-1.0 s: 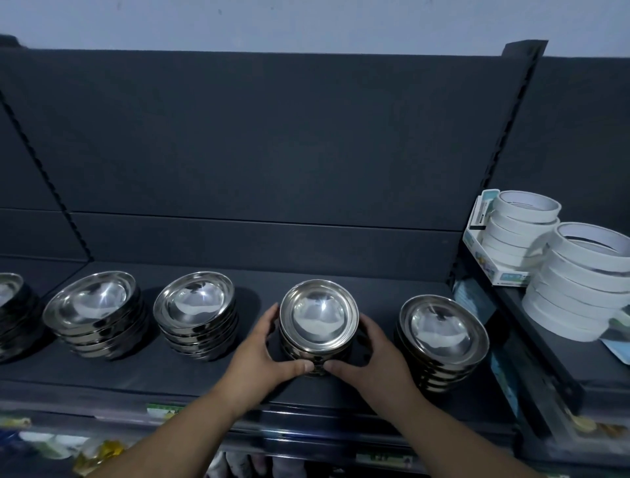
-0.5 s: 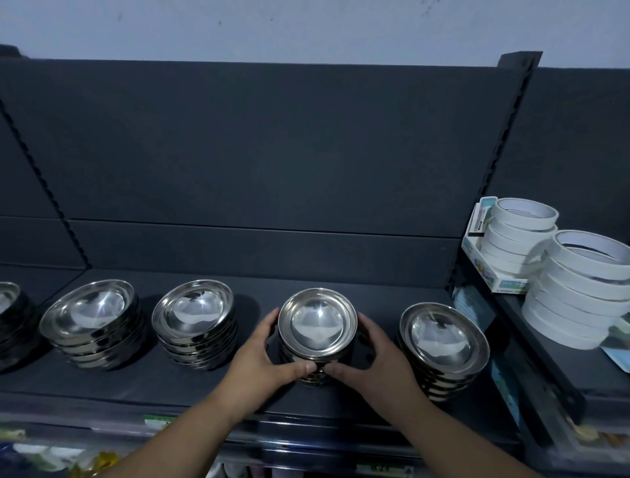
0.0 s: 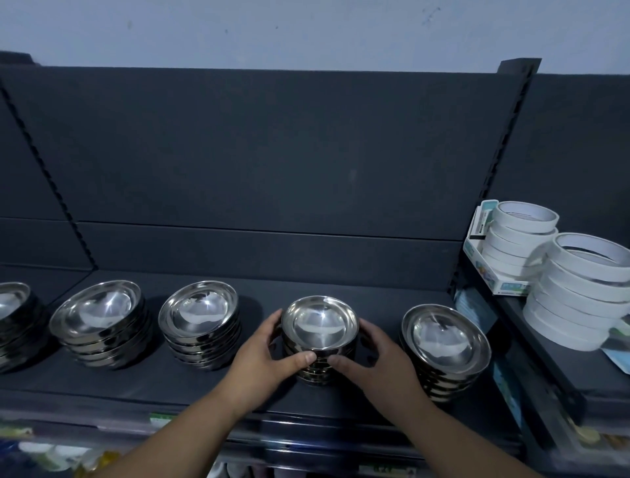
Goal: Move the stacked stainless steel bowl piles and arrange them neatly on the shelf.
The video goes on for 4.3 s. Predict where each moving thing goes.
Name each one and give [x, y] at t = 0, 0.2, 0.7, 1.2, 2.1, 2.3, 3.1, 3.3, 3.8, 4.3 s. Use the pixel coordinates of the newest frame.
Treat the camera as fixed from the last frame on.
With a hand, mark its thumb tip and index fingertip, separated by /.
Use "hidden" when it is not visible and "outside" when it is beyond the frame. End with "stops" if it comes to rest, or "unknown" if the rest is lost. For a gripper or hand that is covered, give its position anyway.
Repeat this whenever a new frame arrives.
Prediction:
stack of stainless steel bowls: [443, 351] [443, 351] [443, 351] [443, 351] [443, 351] [443, 351] [431, 341] [424, 334] [423, 332] [424, 329]
left hand: [314, 358]/[285, 306] [310, 362]/[287, 310] [307, 371]/[288, 318] [305, 369]/[283, 315] [313, 395]/[279, 359] [328, 409]/[304, 385] [412, 385]/[389, 323] [414, 376]/[383, 318] [421, 356]/[381, 305] [425, 350]/[384, 302]
right hand: [328, 362]/[350, 319] [329, 368]/[348, 323] [325, 377]/[344, 329] [319, 373]/[341, 323] [343, 405]/[356, 370] [388, 418]/[397, 402] [427, 386]/[454, 327] [423, 379]/[449, 321] [424, 364]/[455, 306] [422, 361]/[450, 303]

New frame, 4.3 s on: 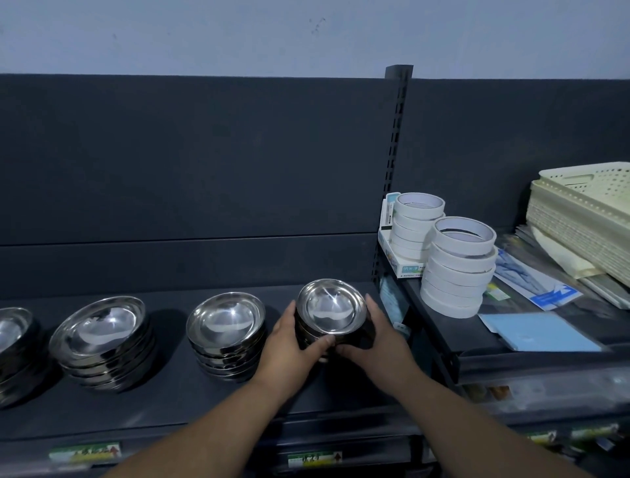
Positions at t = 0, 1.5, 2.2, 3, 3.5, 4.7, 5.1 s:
left hand: [333, 337]/[298, 297] [123, 407]/[115, 399] [308, 370]/[279, 317] [331, 345]/[291, 305] [331, 338]/[292, 296] [88, 404]/[52, 361] [119, 385]/[86, 339]
right hand: [332, 348]/[357, 291] [193, 415]/[208, 399] [334, 365]/[369, 321] [344, 350]/[358, 298] [342, 355]/[355, 302] [195, 382]/[265, 351] [197, 368]/[264, 329]

